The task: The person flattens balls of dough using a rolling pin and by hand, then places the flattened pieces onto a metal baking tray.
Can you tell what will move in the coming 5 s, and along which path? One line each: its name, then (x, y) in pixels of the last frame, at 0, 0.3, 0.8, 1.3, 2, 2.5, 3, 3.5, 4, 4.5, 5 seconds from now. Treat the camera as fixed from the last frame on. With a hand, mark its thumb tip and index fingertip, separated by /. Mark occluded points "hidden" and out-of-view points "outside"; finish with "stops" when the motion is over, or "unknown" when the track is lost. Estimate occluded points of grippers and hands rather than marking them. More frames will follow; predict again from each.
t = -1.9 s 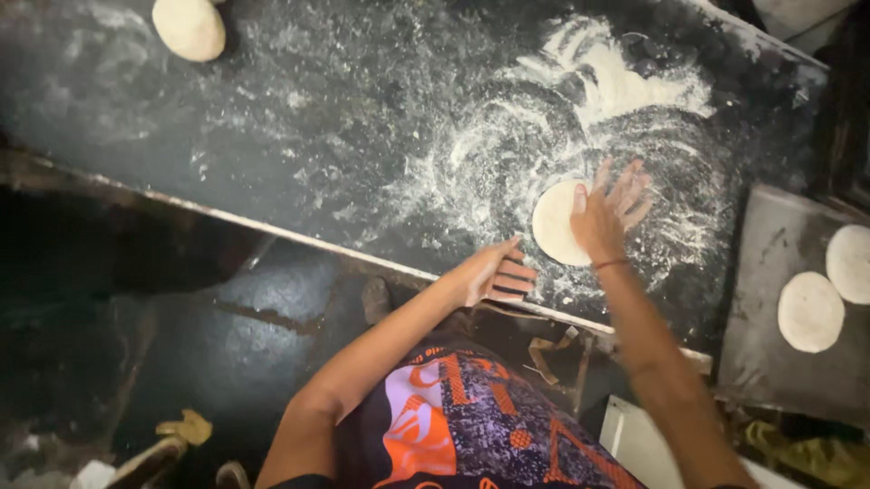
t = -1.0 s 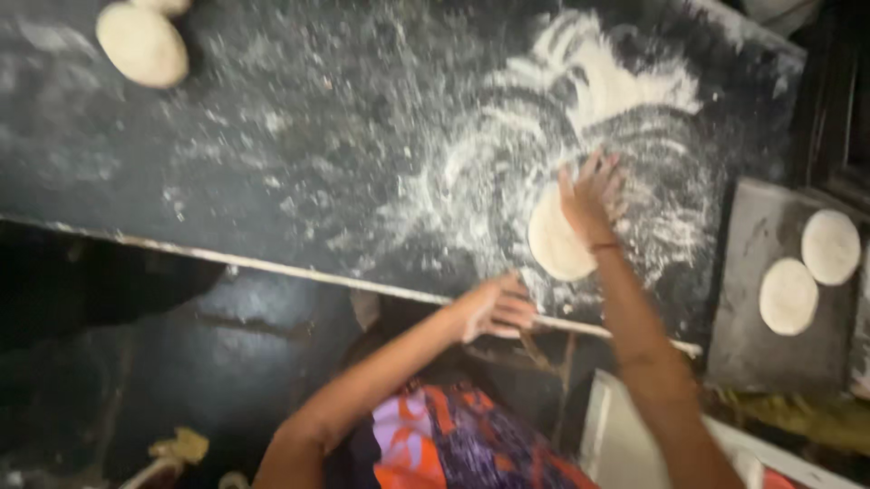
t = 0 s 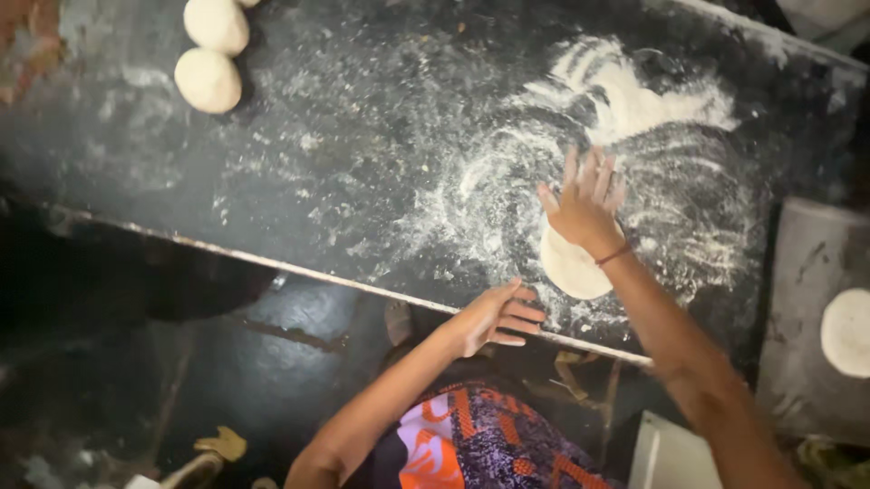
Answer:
flattened round dough disc: (580, 254) (583, 254) (578, 248) (606, 264) (581, 253) (581, 253) (581, 253) (586, 246) (591, 250) (576, 247) (576, 247)
left hand: (514, 280)/(533, 298) (506, 280)/(526, 297) (643, 222)/(629, 168) (666, 242)/(640, 168) (702, 236)/(696, 161) (530, 237)/(522, 229) (524, 206)/(518, 208) (521, 206)/(527, 214) (537, 275)/(541, 289) (506, 228)/(526, 230) (511, 225)/(525, 232)
right hand: (545, 186)/(582, 147) (528, 204)/(561, 160) (525, 243)/(558, 203) (805, 267)/(765, 239) (724, 411)/(688, 387) (671, 338)/(646, 327) (659, 237)/(651, 228) (562, 219)/(593, 191) (553, 208)/(585, 186) (626, 237)/(621, 251) (650, 222)/(645, 215)

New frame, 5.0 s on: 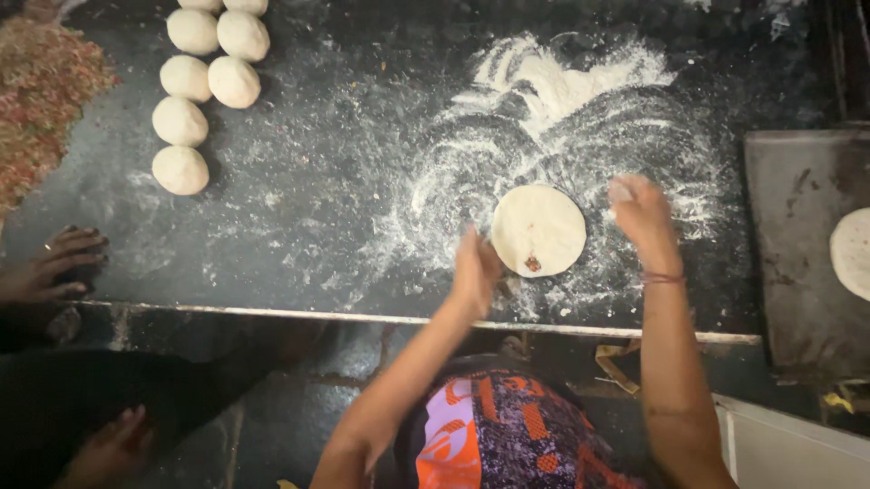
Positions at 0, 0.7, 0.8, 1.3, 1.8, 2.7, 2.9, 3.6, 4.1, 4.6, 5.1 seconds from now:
flattened round dough disc: (538, 231) (536, 229) (534, 229) (536, 231) (539, 231) (611, 210) (651, 239) (833, 338) (816, 325) stops
left hand: (473, 227)/(496, 231) (501, 270)/(536, 280) (501, 272)/(540, 282) (501, 268)/(531, 283) (496, 216)/(494, 215) (618, 221)/(609, 202) (718, 232)/(709, 219) (672, 314)/(668, 318) (640, 317)/(639, 318) (401, 245)/(392, 255) (415, 261)/(406, 262)
right hand: (610, 191)/(606, 186) (499, 175)/(522, 145) (492, 168)/(521, 132) (531, 208)/(555, 181) (573, 143)/(575, 141) (652, 235)/(622, 208) (696, 250)/(664, 226) outside/(862, 327) outside (625, 299)/(661, 263) (562, 316)/(573, 275)

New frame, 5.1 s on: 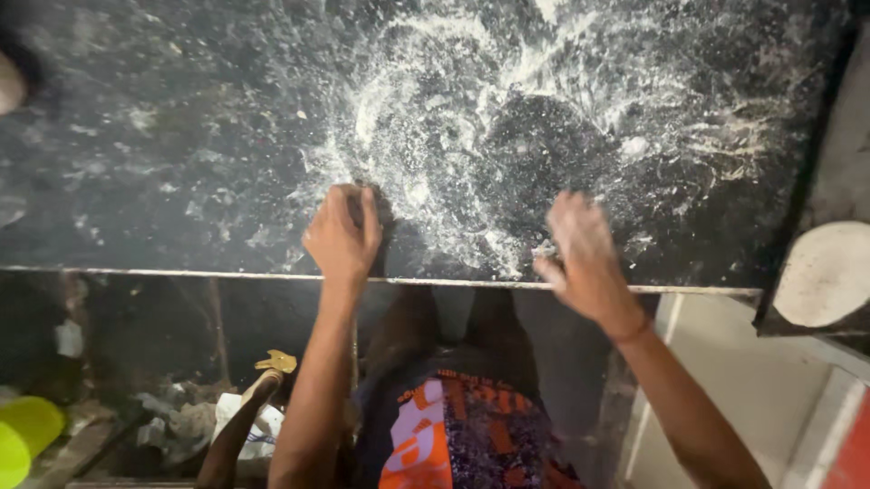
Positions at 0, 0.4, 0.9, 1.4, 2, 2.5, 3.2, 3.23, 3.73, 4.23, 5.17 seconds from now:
dough ball: hidden hidden hidden hidden hidden hidden hidden hidden outside (335, 77) (557, 128)
left hand: (366, 193)/(354, 193) (219, 184)/(196, 180) (255, 186)/(222, 176) (266, 192)/(229, 183) (254, 174)/(218, 171) (147, 91)/(112, 96) outside outside outside (338, 68)/(343, 28) (596, 108)/(575, 75)
right hand: (548, 255)/(569, 207) (601, 308)/(621, 283) (396, 8)/outside (672, 1)/outside (464, 108)/(488, 35) (634, 55)/(644, 49) (654, 26)/(661, 23) (652, 22)/(660, 18) (640, 103)/(653, 97) (619, 88)/(626, 90) (653, 32)/(628, 44)

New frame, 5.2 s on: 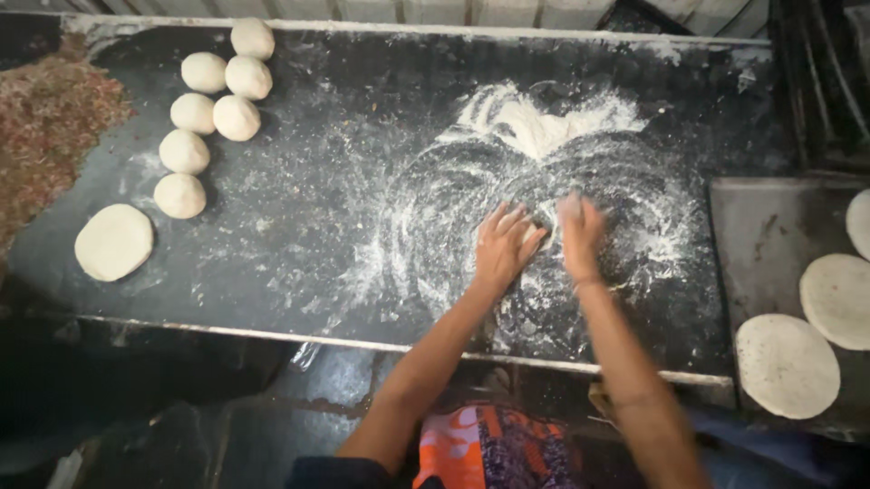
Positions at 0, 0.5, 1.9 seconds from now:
dough ball: (521, 239) (489, 233) (511, 245)
left hand: (547, 231)/(532, 213) (472, 258)/(478, 256) (464, 257)/(477, 269)
right hand: (570, 188)/(560, 196) (504, 136)/(543, 92) unknown

